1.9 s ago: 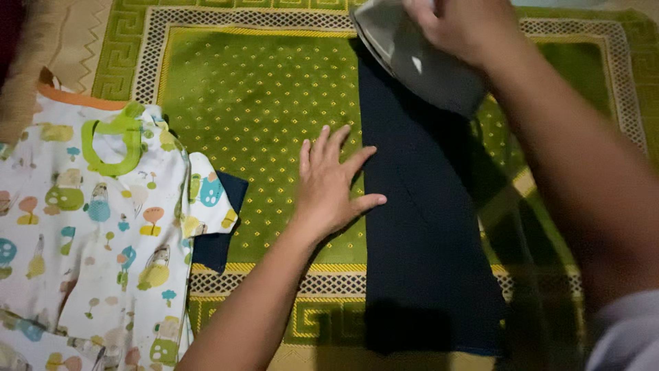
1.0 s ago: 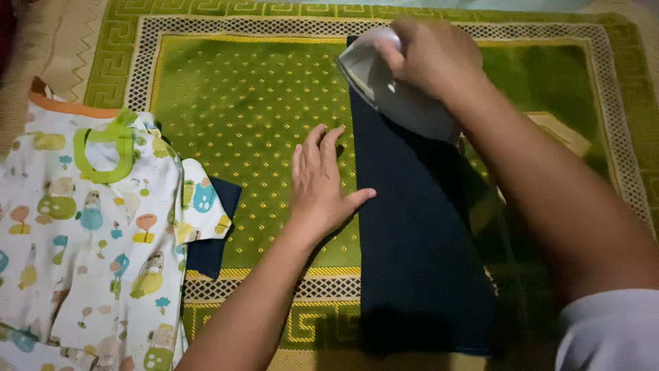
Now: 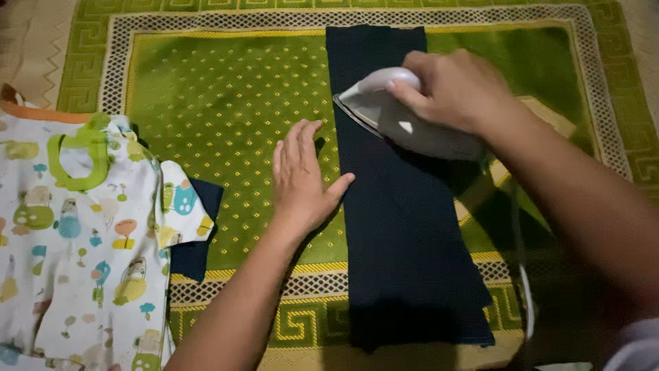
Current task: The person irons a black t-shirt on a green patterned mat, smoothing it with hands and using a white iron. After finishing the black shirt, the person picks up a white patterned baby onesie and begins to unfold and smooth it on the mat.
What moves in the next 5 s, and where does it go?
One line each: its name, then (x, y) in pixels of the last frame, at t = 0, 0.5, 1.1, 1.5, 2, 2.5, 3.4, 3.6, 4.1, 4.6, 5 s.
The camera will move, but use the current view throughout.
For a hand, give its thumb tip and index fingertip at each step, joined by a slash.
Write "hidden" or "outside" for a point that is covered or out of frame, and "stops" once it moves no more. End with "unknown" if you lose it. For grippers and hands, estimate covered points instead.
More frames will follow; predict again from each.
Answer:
white electric iron: (410, 118) (411, 90) (422, 84) (396, 152) (405, 221) (394, 272) (520, 244) (632, 209) outside outside outside
left hand: (351, 177)/(316, 121) (348, 178)/(334, 135) (347, 179)/(339, 145) (301, 135)/(297, 115) (315, 140)/(341, 124) (325, 146)/(343, 138) (319, 155)/(327, 145) (325, 189)/(332, 179) (343, 253)/(339, 240) (348, 262)/(342, 247) (350, 263)/(342, 242)
right hand: (394, 87)/(413, 85) (390, 53)/(411, 46) (403, 45)/(420, 42) (372, 129)/(391, 117) (392, 210)/(411, 190) (392, 262)/(405, 237) (547, 242)/(563, 223) outside outside outside outside

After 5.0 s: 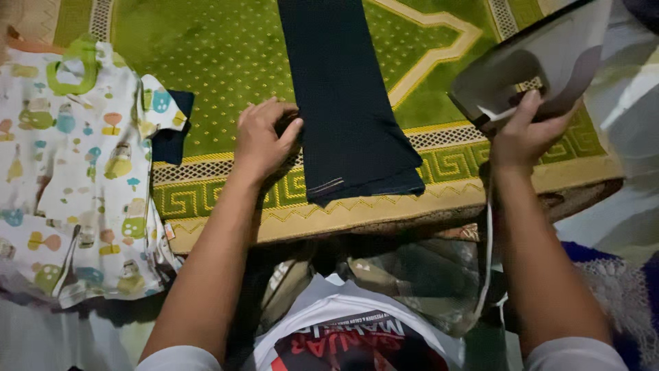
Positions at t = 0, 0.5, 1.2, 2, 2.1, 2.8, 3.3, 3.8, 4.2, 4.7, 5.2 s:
white electric iron: (532, 70) (535, 76) (501, 72) stops
black garment: (340, 72) (340, 72) (340, 72) (326, 43) (327, 34) (336, 28) (326, 10) (327, 22) (329, 75) (325, 56) (325, 56)
left hand: (301, 122)/(295, 109) (304, 124)/(297, 110) (294, 172)/(305, 148) (300, 111)/(299, 101) (292, 56)/(293, 57) outside (297, 31)/(278, 27) (302, 63)/(305, 62) (312, 124)/(313, 121) (340, 110)/(329, 75) (317, 67)/(305, 36)
right hand: (535, 95)/(575, 75) (529, 108)/(570, 96) (401, 200)/(397, 140) (412, 115)/(400, 100) (404, 50)/(399, 34) outside outside (361, 54)/(360, 42) (373, 120)/(371, 113) (331, 110)/(338, 71) (346, 110)/(369, 74)

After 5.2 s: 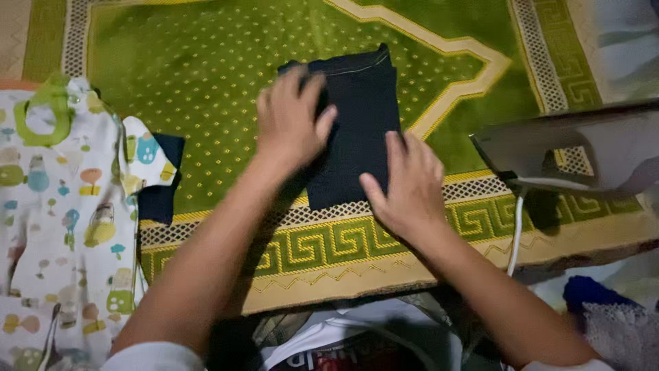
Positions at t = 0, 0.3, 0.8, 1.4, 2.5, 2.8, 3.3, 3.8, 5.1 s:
black garment: (350, 129) (364, 140) (397, 49) (337, 123) (335, 145) stops
left hand: (331, 117)/(317, 80) (366, 88)/(406, 62) (338, 20)/outside (295, 171)/(293, 166) (338, 135)/(326, 100) (335, 137)/(321, 101) (326, 138)/(309, 101) (319, 134)/(302, 99) (314, 136)/(298, 99)
right hand: (366, 176)/(395, 133) (389, 172)/(415, 161) (471, 64)/(473, 28) (405, 176)/(404, 168) (346, 134)/(357, 97) (347, 135)/(359, 98) (333, 147)/(339, 107) (346, 141)/(359, 101) (486, 185)/(485, 177)

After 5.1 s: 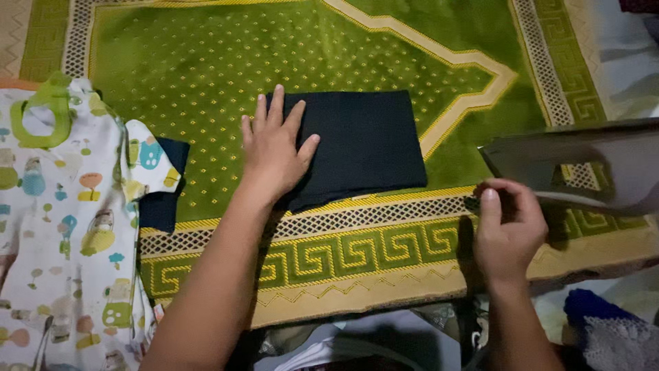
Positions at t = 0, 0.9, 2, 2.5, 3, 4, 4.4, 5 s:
white electric iron: (579, 168) (581, 170) (569, 177) (547, 114) (416, 145) (390, 158) (340, 155) (278, 154)
left hand: (317, 140)/(300, 101) (316, 141)/(300, 103) (315, 144)/(299, 107) (314, 145)/(300, 107) (309, 135)/(300, 99) (294, 126)/(285, 92) (276, 136)/(272, 110) (268, 129)/(262, 113)
right hand: (491, 193)/(490, 185) (568, 193)/(576, 193) (570, 197)/(582, 194) (586, 141)/(584, 138) (446, 122)/(451, 62) (418, 155)/(428, 88) (372, 151)/(374, 83) (325, 144)/(326, 77)

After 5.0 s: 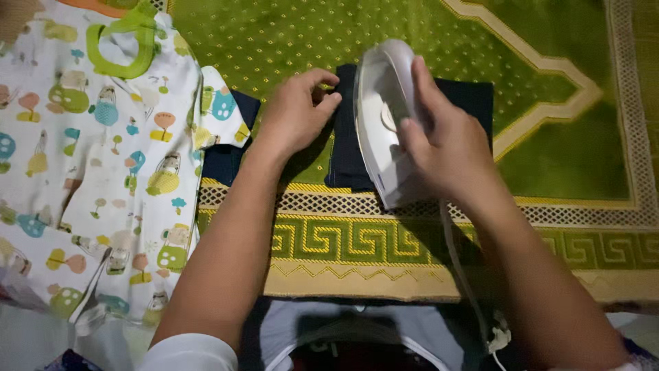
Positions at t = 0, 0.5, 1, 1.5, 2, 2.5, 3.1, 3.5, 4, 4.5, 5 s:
white electric iron: (394, 124) (367, 126) (358, 166) (487, 139) (511, 145) (477, 148) (456, 170) (458, 179) (455, 185) (437, 176) (385, 160)
left hand: (337, 99)/(332, 82) (314, 81)/(313, 68) (299, 72)/(303, 64) (387, 154)/(385, 103) (385, 154)/(383, 102) (376, 148)/(377, 109) (333, 282)/(330, 270) (342, 272)/(344, 252) outside (370, 170)/(370, 136) (322, 107)/(330, 80)
right hand: (404, 125)/(422, 55) (376, 131)/(388, 58) (371, 174)/(376, 104) (494, 135)/(532, 74) (530, 143)/(565, 87) (485, 152)/(513, 92) (460, 171)/(487, 104) (467, 176)/(495, 109) (465, 182)/(490, 114) (448, 169)/(465, 108) (393, 160)/(404, 93)

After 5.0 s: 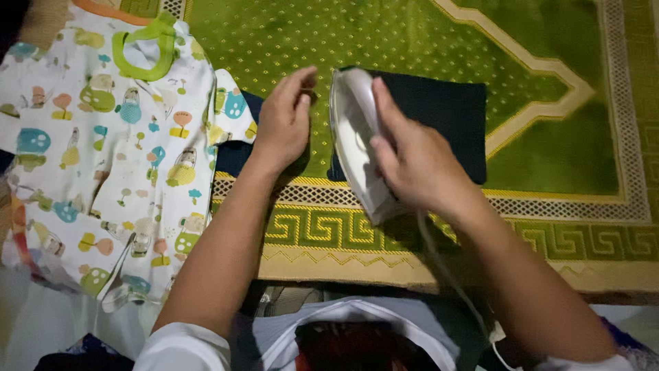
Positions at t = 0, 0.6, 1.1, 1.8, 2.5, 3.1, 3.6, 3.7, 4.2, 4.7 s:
white electric iron: (366, 144) (390, 143) (368, 106) (471, 134) (489, 138) (490, 123) (486, 124) (475, 135) (436, 131) (398, 115)
left hand: (307, 98)/(315, 72) (311, 89)/(309, 72) (325, 103)/(324, 84) (381, 108)/(366, 70) (390, 128)/(377, 82) (379, 130)/(377, 90) (376, 131)/(376, 91) (376, 131)/(375, 91) (362, 120)/(352, 89) (337, 89)/(334, 66)
right hand: (373, 144)/(381, 79) (399, 130)/(414, 64) (375, 102)/(387, 41) (478, 124)/(503, 64) (500, 127)/(524, 74) (503, 111)/(527, 57) (498, 116)/(525, 58) (486, 127)/(508, 71) (445, 120)/(460, 63) (401, 103)/(415, 46)

